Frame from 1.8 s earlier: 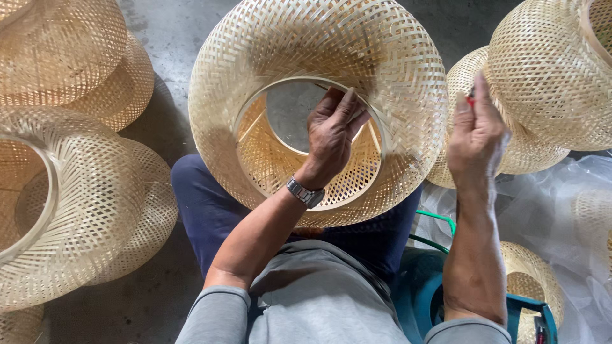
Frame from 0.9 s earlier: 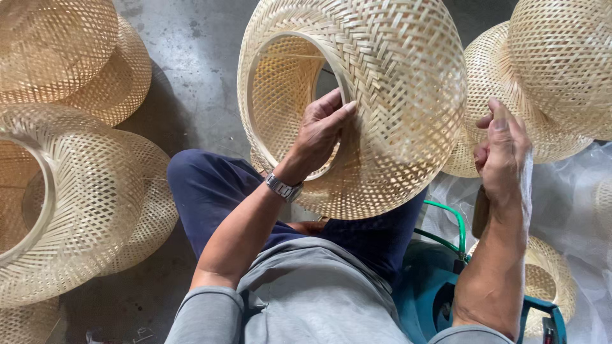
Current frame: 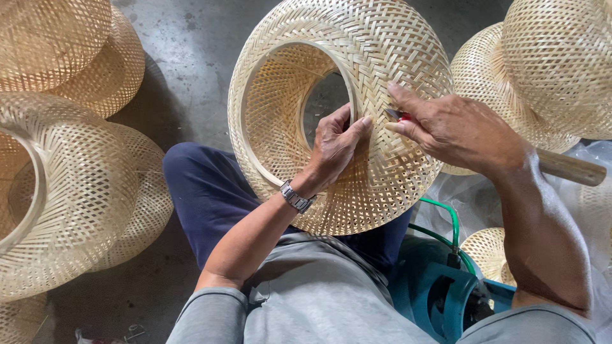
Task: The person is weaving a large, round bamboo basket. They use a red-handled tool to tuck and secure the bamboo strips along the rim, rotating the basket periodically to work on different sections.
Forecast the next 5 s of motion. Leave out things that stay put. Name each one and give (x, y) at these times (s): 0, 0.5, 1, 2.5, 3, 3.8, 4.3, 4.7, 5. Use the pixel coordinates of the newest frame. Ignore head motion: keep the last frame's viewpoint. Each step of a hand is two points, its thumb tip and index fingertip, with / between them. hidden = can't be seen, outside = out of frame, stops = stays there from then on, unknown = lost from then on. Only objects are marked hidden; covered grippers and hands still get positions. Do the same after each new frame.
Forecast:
large round woven bamboo basket: (342, 115) (336, 115) (341, 113) (341, 113) (341, 110) (336, 95) (348, 115) (355, 122) (355, 120)
red-handled cutting tool with wooden end: (404, 117) (432, 109) (481, 93) (415, 138) (411, 143) (430, 154) (414, 152) (406, 165) (405, 170)
left hand: (368, 118)/(377, 109) (361, 117)/(368, 108) (356, 112)/(367, 113) (320, 86)/(335, 88) (317, 86)/(334, 91) (325, 59)/(334, 62) (340, 67)/(343, 79) (352, 60)/(345, 81) (358, 61)/(349, 80)
right hand: (391, 129)/(392, 86) (411, 108)/(408, 83) (462, 85)/(461, 109) (402, 150)/(403, 98) (394, 151)/(384, 118) (420, 165)/(422, 121) (411, 164)/(409, 133) (407, 177)/(398, 137) (404, 184)/(396, 142)

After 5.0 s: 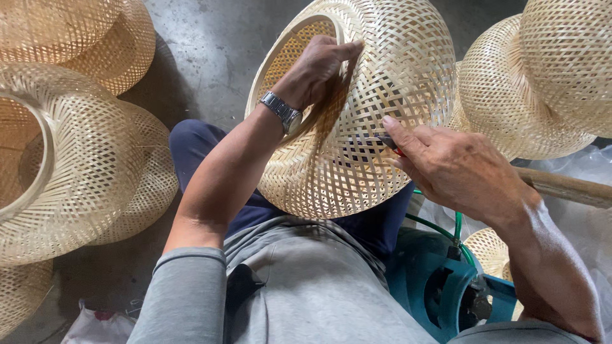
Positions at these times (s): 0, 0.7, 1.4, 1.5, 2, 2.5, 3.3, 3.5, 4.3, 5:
red-handled cutting tool with wooden end: (398, 150) (401, 143) (406, 153) (398, 155) (386, 154) (390, 154) (402, 144) (487, 108) (400, 143) (398, 143)
left hand: (359, 41)/(349, 61) (365, 48)/(350, 70) stops
right hand: (396, 164)/(390, 121) (399, 160)/(380, 136) (405, 166)/(393, 130) (398, 168)/(390, 130) (385, 169)/(381, 128) (389, 159)/(375, 126) (391, 157)/(381, 124) (463, 108)/(464, 67) (396, 156)/(393, 114) (390, 155)/(374, 122)

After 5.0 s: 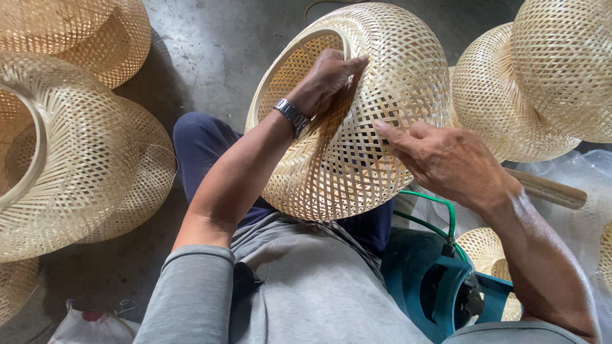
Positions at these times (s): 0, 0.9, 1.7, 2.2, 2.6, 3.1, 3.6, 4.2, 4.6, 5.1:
red-handled cutting tool with wooden end: (400, 145) (419, 134) (424, 136) (417, 139) (408, 141) (450, 116) (439, 130) (424, 123) (426, 124) (456, 115)
left hand: (364, 57)/(352, 73) (363, 59)/(353, 76) (371, 65)/(368, 79) (373, 64)/(368, 81) (372, 66)/(368, 83) stops
right hand: (392, 157)/(376, 124) (406, 135)/(392, 105) (415, 150)/(415, 106) (410, 151)/(399, 109) (405, 154)/(390, 129) (440, 118)/(426, 86) (432, 139)/(435, 96) (416, 135)/(412, 97) (413, 135)/(403, 110) (441, 109)/(434, 84)

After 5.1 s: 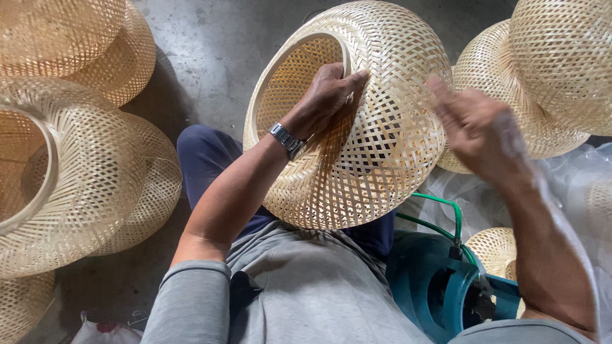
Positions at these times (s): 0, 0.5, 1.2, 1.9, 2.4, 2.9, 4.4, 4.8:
large round woven bamboo basket: (351, 115) (351, 115) (348, 113) (334, 95) (326, 96) (326, 99) (324, 98) (322, 91)
red-handled cutting tool with wooden end: (451, 115) (478, 115) (416, 135) (445, 128) (388, 127) (394, 124) (392, 128) (403, 122)
left hand: (364, 72)/(360, 89) (361, 72)/(359, 85) (362, 71)/(363, 81) (326, 55)/(334, 59) (331, 60)/(335, 53) (333, 63)/(338, 55) (333, 65)/(330, 54) (334, 78)/(323, 48)
right hand: (436, 109)/(427, 85) (466, 120)/(479, 88) (407, 148)/(397, 116) (437, 131)/(443, 113) (380, 136)/(399, 93) (375, 135)/(375, 100) (382, 138)/(406, 94) (394, 126)/(414, 86)

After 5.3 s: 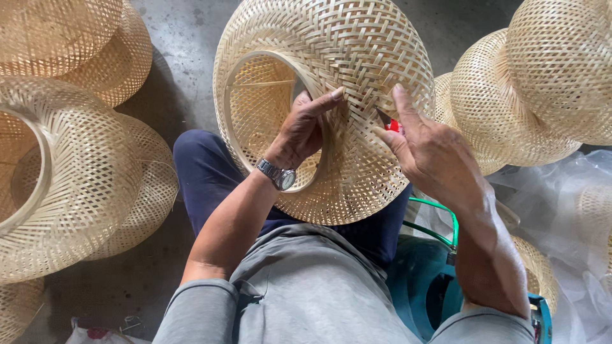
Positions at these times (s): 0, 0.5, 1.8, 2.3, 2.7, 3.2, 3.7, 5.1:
red-handled cutting tool with wooden end: (393, 126) (390, 125) (486, 96) (433, 118) (402, 120) (394, 118) (402, 112) (424, 115)
left hand: (336, 92)/(340, 85) (342, 95)/(353, 92) (328, 79)/(344, 77) (342, 94)/(353, 84) (341, 96)/(356, 85) (344, 93)/(358, 87) (342, 92)/(354, 89) (289, 52)/(295, 57)
right hand: (380, 137)/(404, 87) (381, 136)/(397, 88) (481, 93)/(501, 81) (426, 125)/(438, 89) (396, 136)/(400, 89) (389, 133)/(381, 95) (397, 126)/(373, 98) (397, 113)/(399, 100)

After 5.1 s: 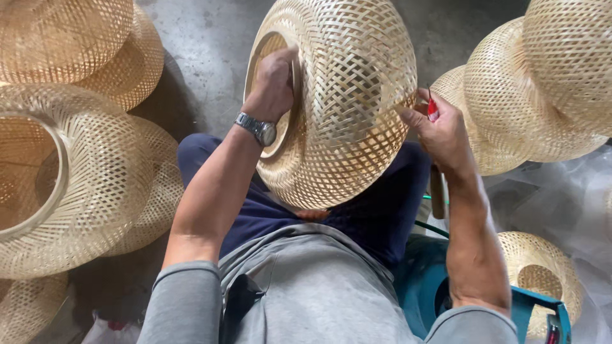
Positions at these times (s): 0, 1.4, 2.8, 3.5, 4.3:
large round woven bamboo basket: (333, 97) (323, 106) (311, 94) (325, 107) (324, 104)
red-handled cutting tool with wooden end: (432, 110) (415, 174) (420, 122) (417, 118) (384, 137)
left hand: (296, 49)/(301, 54) (285, 73)/(308, 73) (273, 96)/(295, 105) (275, 97)/(296, 104) (336, 96)/(329, 79)
right hand: (403, 109)/(407, 95) (410, 165)/(404, 158) (395, 119)/(410, 103) (401, 117)/(393, 108) (373, 143)/(401, 106)

